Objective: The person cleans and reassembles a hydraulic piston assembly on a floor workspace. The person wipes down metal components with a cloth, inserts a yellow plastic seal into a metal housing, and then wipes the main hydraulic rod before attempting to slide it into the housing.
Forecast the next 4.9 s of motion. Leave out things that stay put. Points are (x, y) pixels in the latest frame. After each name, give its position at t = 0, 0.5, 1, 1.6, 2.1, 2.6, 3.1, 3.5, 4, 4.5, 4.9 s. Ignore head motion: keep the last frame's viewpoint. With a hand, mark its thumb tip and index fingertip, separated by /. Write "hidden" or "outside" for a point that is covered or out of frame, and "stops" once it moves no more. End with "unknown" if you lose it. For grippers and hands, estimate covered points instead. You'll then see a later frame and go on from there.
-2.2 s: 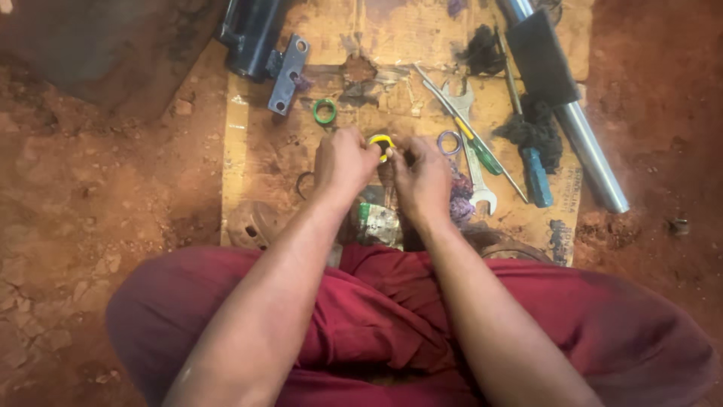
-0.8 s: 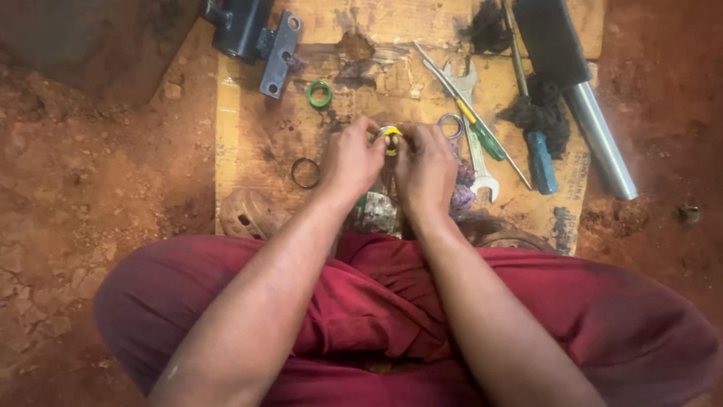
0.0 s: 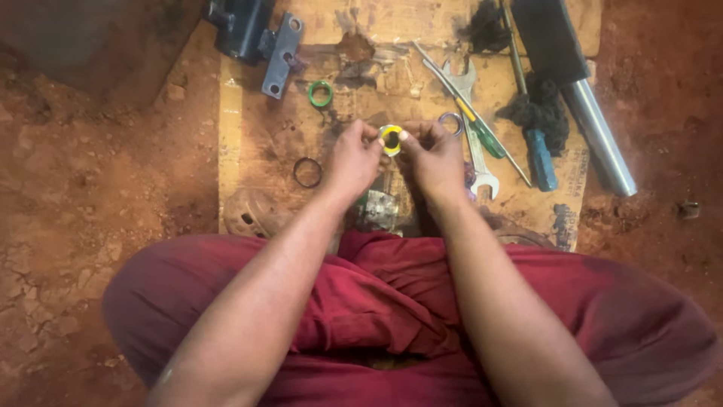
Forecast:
left hand: (382, 143)/(377, 141) (381, 134)/(378, 128) (371, 130)/(372, 129) (359, 112)/(351, 98) (366, 108)/(354, 94) (369, 111)/(359, 103) (358, 102)/(345, 89) (351, 104)/(340, 86) (354, 107)/(343, 100) (351, 107)/(340, 108) (393, 130)/(381, 135)
right hand: (402, 134)/(402, 131) (399, 149)/(403, 147) (390, 137)/(408, 141) (293, 296)/(267, 277) (297, 298)/(268, 282) (293, 304)/(278, 285) (308, 313)/(289, 296) (304, 302)/(273, 280) (307, 302)/(276, 284) (297, 299)/(299, 253) (399, 148)/(404, 141)

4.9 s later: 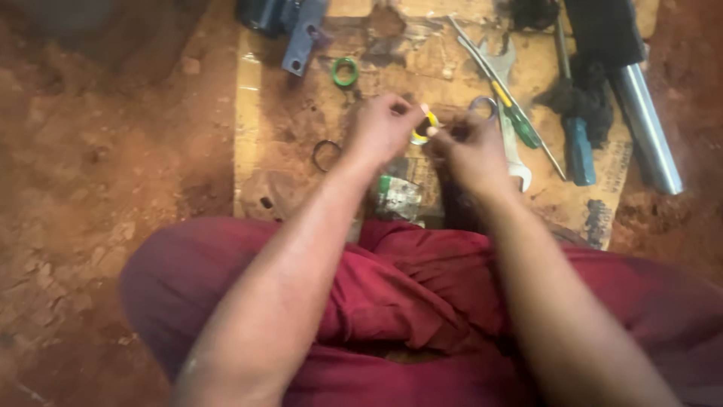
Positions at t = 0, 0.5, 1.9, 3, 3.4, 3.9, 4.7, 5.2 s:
yellow plastic seal ring: (425, 125) (424, 130) (461, 90) (462, 80) (472, 79) (477, 69) (504, 44) (518, 44)
threaded cylindrical metal housing: (423, 130) (431, 121) (485, 38) (486, 13) (498, 14) outside outside outside
left hand: (424, 110)/(410, 115) (423, 113)/(419, 115) (452, 126)/(451, 67) (456, 105)/(457, 52) (465, 99)/(466, 57) (469, 106)/(469, 42) (484, 31)/(477, 10) (504, 49)/(481, 9)
right hand: (432, 129)/(437, 122) (437, 117)/(435, 119) (456, 102)/(457, 77) (462, 98)/(449, 84) (473, 95)/(464, 83) (480, 79)/(473, 62) (505, 73)/(510, 35) (544, 45)/(510, 28)

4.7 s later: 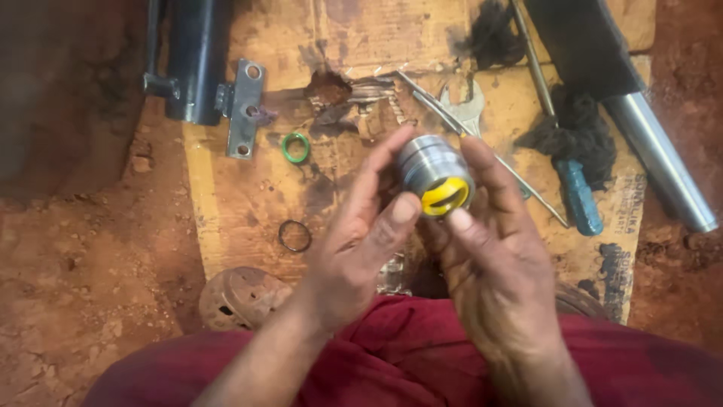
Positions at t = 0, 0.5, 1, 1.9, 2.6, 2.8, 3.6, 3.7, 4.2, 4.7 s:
yellow plastic seal ring: (445, 196) (459, 210) (437, 229) (429, 226) (431, 214) (427, 214) (445, 205) (444, 202) (431, 202) (429, 203)
threaded cylindrical metal housing: (434, 174) (434, 181) (447, 194) (444, 195) (445, 190) (442, 191) (451, 182) (448, 181) (441, 183) (438, 185)
left hand: (410, 200)/(414, 127) (436, 229)/(417, 134) (441, 236)/(425, 154) (428, 239)/(439, 173) (436, 230)/(440, 168) (437, 225)/(441, 168) (440, 220)/(447, 165) (439, 219)/(445, 163) (438, 216)/(446, 159) (439, 214)/(442, 157)
right hand: (453, 219)/(463, 147) (494, 208)/(459, 149) (486, 195)/(482, 149) (476, 196)/(462, 157) (477, 191)/(458, 153) (471, 188)/(452, 155) (483, 176)/(448, 149) (482, 175)/(449, 146) stops

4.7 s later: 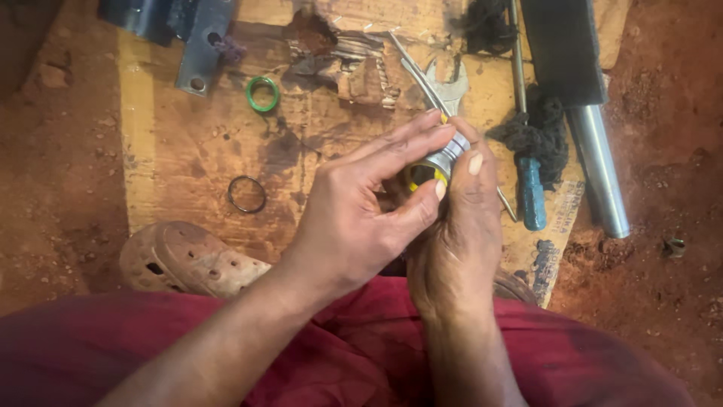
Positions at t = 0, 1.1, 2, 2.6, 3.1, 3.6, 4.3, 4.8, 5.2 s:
yellow plastic seal ring: (427, 179) (412, 159) (409, 174) (352, 136) (346, 116) (348, 111) (358, 125) (364, 119) (368, 119)
threaded cylindrical metal housing: (441, 159) (414, 158) (400, 172) (352, 139) (346, 117) (347, 113) (357, 127) (362, 121) (366, 123)
green and yellow screwdriver: (444, 118) (444, 118) (444, 118) (444, 118) (445, 106) (435, 144) (425, 131) (450, 109) (451, 130)
left hand: (440, 191)/(453, 129) (425, 194)/(423, 105) (421, 191)/(417, 131) (405, 144)/(367, 110) (390, 113)/(355, 78) (378, 102)/(350, 73) (374, 130)/(358, 89) (380, 128)/(360, 107) (410, 137)/(379, 111)
right hand: (490, 159)/(452, 119) (476, 147)/(409, 123) (430, 169)/(415, 139) (467, 127)/(475, 111) (435, 108)/(449, 96) (447, 176)/(428, 114) (439, 180)/(413, 117) (453, 161)/(434, 103) (433, 135)/(430, 103)

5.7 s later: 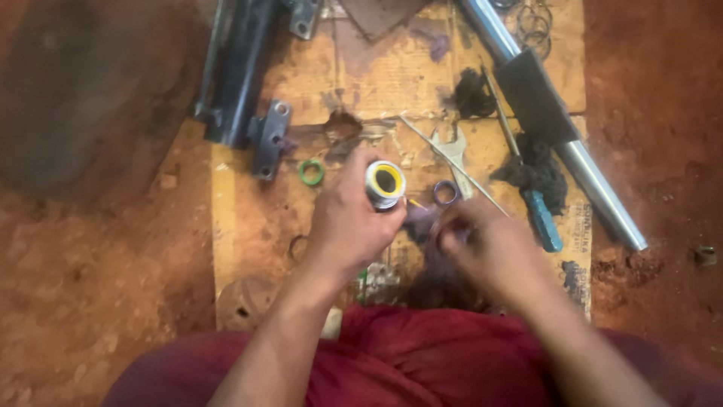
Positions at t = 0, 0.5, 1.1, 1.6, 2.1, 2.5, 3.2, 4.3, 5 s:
yellow plastic seal ring: (386, 180) (367, 173) (341, 163) (374, 179) (406, 195) (421, 217) (403, 189) hidden hidden
threaded cylindrical metal housing: (384, 185) (399, 199) (342, 167) (389, 194) (400, 198) (415, 218) (395, 193) (383, 177) (327, 170)
purple cleaning rag: (438, 243) (416, 206) (424, 238) (419, 183) (452, 211) (429, 228) (427, 227) (395, 197) (405, 217)
left hand: (400, 200)/(384, 165) (414, 210)/(403, 180) (380, 169)/(355, 144) (426, 225)/(400, 130) (411, 217)/(401, 130) (422, 224)/(439, 152) (419, 202)/(383, 125) (367, 147)/(385, 152) (310, 140)/(320, 143)
right hand: (454, 233)/(453, 214) (426, 228)/(425, 207) (430, 238)/(412, 226) (424, 223)/(422, 199) (459, 219)/(462, 195) (423, 212)/(420, 212) (447, 189)/(436, 186) (383, 230)/(382, 224) (399, 254)/(414, 237)

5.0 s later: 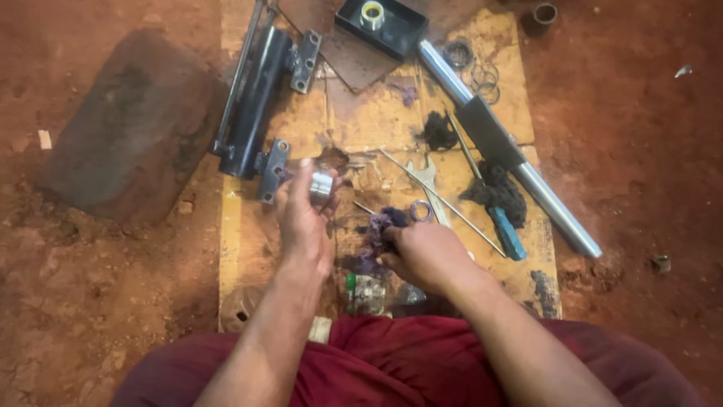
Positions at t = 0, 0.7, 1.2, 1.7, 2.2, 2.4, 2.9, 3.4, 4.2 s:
yellow plastic seal ring: hidden (290, 176) (315, 186) (323, 199) (357, 172) (366, 176) hidden hidden (354, 201)
threaded cylindrical metal housing: (320, 188) (313, 180) (330, 191) (337, 206) (368, 184) (369, 181) (373, 183) (360, 177) (370, 194)
purple cleaning rag: (387, 231) (371, 227) (371, 227) (371, 227) (371, 227) (371, 227) (371, 227) (371, 227) (382, 181)
thin black O-ring: hidden hidden hidden (488, 86) (471, 107) (434, 161) (413, 174) (411, 186) hidden
left hand: (306, 162)/(314, 168) (310, 155)/(308, 158) (334, 174)/(326, 176) (344, 190)/(335, 190) (378, 169)/(380, 174) (399, 189)/(379, 167) (359, 159)/(376, 172) (335, 152)/(364, 167) (366, 183)/(357, 197)
right hand: (382, 259)/(395, 246) (381, 210)/(381, 188) (487, 62)/(495, 62) (491, 66)/(496, 65) (500, 102)/(502, 86) (455, 160)/(455, 142) (436, 170)/(436, 151) (425, 185)/(415, 173) (382, 182)/(400, 178)

